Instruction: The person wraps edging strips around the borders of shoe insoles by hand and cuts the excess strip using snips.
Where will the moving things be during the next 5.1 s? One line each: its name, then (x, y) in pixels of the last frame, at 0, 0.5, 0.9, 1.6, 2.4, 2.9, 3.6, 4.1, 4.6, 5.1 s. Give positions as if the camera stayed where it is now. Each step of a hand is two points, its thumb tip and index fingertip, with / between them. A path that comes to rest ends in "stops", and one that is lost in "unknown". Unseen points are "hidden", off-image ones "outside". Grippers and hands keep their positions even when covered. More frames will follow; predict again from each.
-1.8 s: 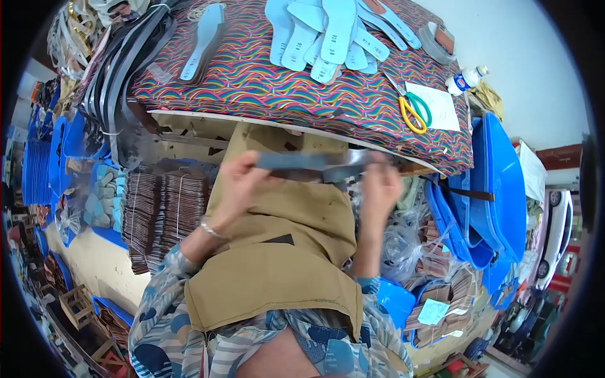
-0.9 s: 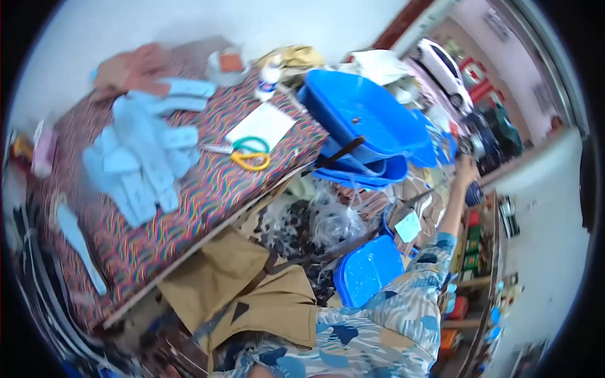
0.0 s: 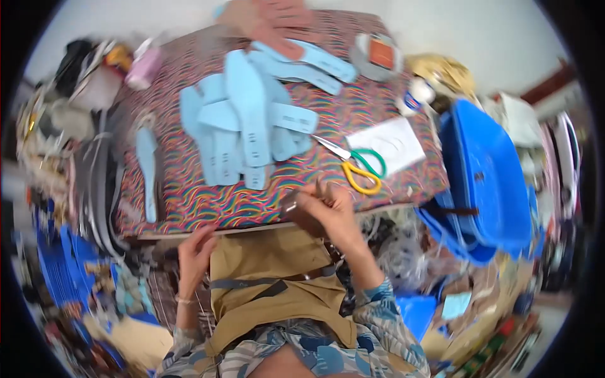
long brown edging strip: (302, 214) (241, 215) (286, 206) (284, 240) (287, 287) (281, 290) (261, 237) (287, 218) (274, 203) (244, 219)
small metal snips: (320, 191) hidden hidden (254, 203) (317, 280) (306, 286) hidden hidden hidden (268, 218)
light blue insole: (249, 106) (249, 106) (249, 106) (174, 116) (251, 257) (251, 261) (236, 217) (254, 187) (247, 186) (223, 198)
left hand: (214, 243)/(213, 233) (238, 205)/(247, 211) (258, 166)/(248, 155) (182, 126)/(191, 103) (257, 286)/(258, 265) (254, 286)/(253, 268) (224, 221)/(240, 210) (264, 195)/(274, 185) (262, 204)/(280, 212) (246, 234)/(249, 223)
right hand: (302, 198)/(300, 198) (265, 217)/(259, 212) (283, 188)/(284, 184) (268, 204)/(263, 190) (290, 276)/(290, 265) (282, 280)/(279, 272) (270, 254)/(265, 248) (288, 227)/(287, 221) (295, 208)/(291, 213) (249, 232)/(246, 214)

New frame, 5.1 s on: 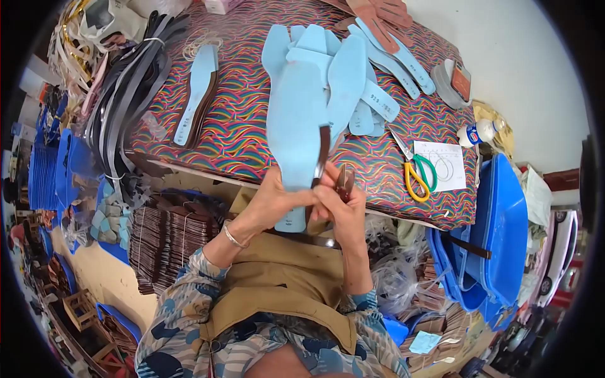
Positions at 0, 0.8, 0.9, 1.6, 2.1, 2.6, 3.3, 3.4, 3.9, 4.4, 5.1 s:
long brown edging strip: (320, 175) (314, 182) (316, 187) (298, 209) (345, 203) (318, 210) (302, 205) (307, 195) (324, 203) (361, 202) (350, 204)
small metal snips: (344, 183) (330, 212) (332, 214) (330, 213) (406, 182) (348, 207) (326, 214) (330, 209) (365, 211) (433, 249) hidden
light blue insole: (298, 144) (240, 148) (238, 157) (273, 208) (284, 209) (293, 214) (287, 202) (294, 195) (261, 161) (176, 117) (115, 64)
left hand: (321, 191)/(325, 181) (291, 163)/(301, 161) (300, 178)/(305, 164) (265, 223)/(285, 201) (270, 218)/(275, 207) (303, 187)/(314, 181) (288, 152)/(305, 152) (301, 172)/(316, 152) (284, 160)/(292, 151) (161, 83)/(168, 76) (96, 50)/(103, 43)
right hand: (318, 191)/(317, 171) (310, 196)/(307, 198) (311, 198)/(310, 200) (320, 214)/(311, 205) (369, 194)/(375, 190) (321, 201)/(323, 200) (305, 210)/(309, 213) (309, 202)/(314, 205) (334, 205)/(340, 200) (407, 262)/(416, 239) (389, 244)/(395, 235)

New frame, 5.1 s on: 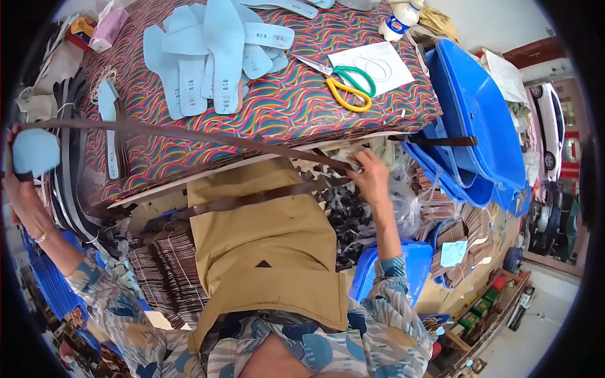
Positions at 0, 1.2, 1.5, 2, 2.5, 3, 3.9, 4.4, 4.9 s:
long brown edging strip: (255, 146) (131, 214) (177, 127) (238, 45) (236, 41) (220, 69) stops
small metal snips: hidden (217, 203) hidden hidden hidden (223, 113) (240, 149) hidden hidden
light blue insole: (36, 151) (48, 176) (43, 161) (166, 138) (167, 150) (156, 155) (162, 153) (189, 157) (215, 169)
left hand: (19, 152)/(21, 143) (36, 129)/(52, 106) (32, 139)/(38, 128) (137, 110)/(144, 108) (145, 127)/(151, 122) (148, 132)/(154, 126) (177, 150)/(177, 119) (200, 150)/(202, 147) (235, 174)/(230, 154)
right hand: (353, 170)/(354, 158) (204, 224)/(187, 199) (360, 134)/(358, 127) outside (210, 125)/(201, 131) (211, 127)/(204, 119) (216, 153)/(235, 159) (220, 141)/(232, 147) (202, 109)/(233, 116)

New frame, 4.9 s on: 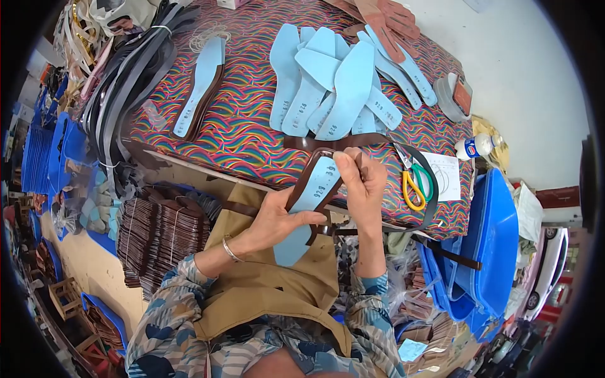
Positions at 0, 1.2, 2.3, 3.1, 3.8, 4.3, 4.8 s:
long brown edging strip: (378, 139) (378, 139) (357, 139) (413, 156) (492, 199) (488, 224) (368, 178)
small metal snips: hidden (354, 153) hidden (390, 158) (442, 171) (459, 278) (393, 111)
light blue insole: (308, 206) (291, 205) (200, 86) stops
left hand: (323, 219)/(323, 200) (299, 180)/(317, 188) (195, 94)/(188, 82) (331, 139)/(341, 125) (370, 112)/(362, 93) (365, 120)/(356, 72) (359, 112)/(344, 63)
right hand: (335, 156)/(350, 176) (329, 146)/(329, 160) (329, 147)/(331, 147) (366, 156)/(364, 150) (427, 175)/(423, 168) (468, 306)/(471, 293) (386, 108)/(382, 112)

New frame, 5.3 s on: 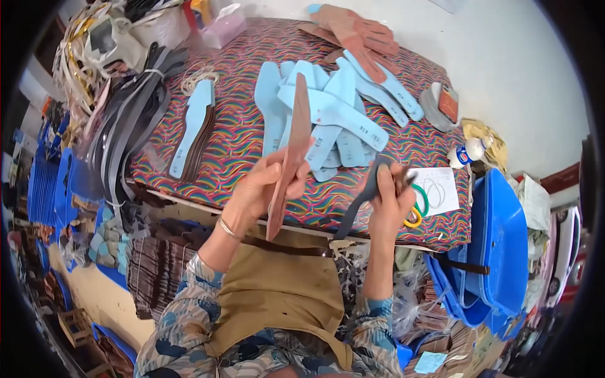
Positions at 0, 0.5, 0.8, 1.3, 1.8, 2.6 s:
long brown edging strip: (355, 208) (320, 215) (316, 221) (290, 217) (223, 181) (270, 208)
small metal snips: (402, 180) (352, 203) (342, 204) (321, 182) hidden hidden
light blue insole: (291, 156) (284, 200) (288, 202) (272, 197) (213, 163) (242, 150)
left hand: (280, 167)/(309, 143) (297, 206)/(294, 192) (298, 208)/(297, 196) (272, 203)/(276, 192) (197, 153)/(207, 145) (237, 157)/(260, 164)
right hand: (380, 167)/(376, 167) (327, 195)/(329, 191) (319, 197)/(323, 192) (290, 186)/(293, 191) (236, 199)/(234, 191) (280, 223)/(282, 225)

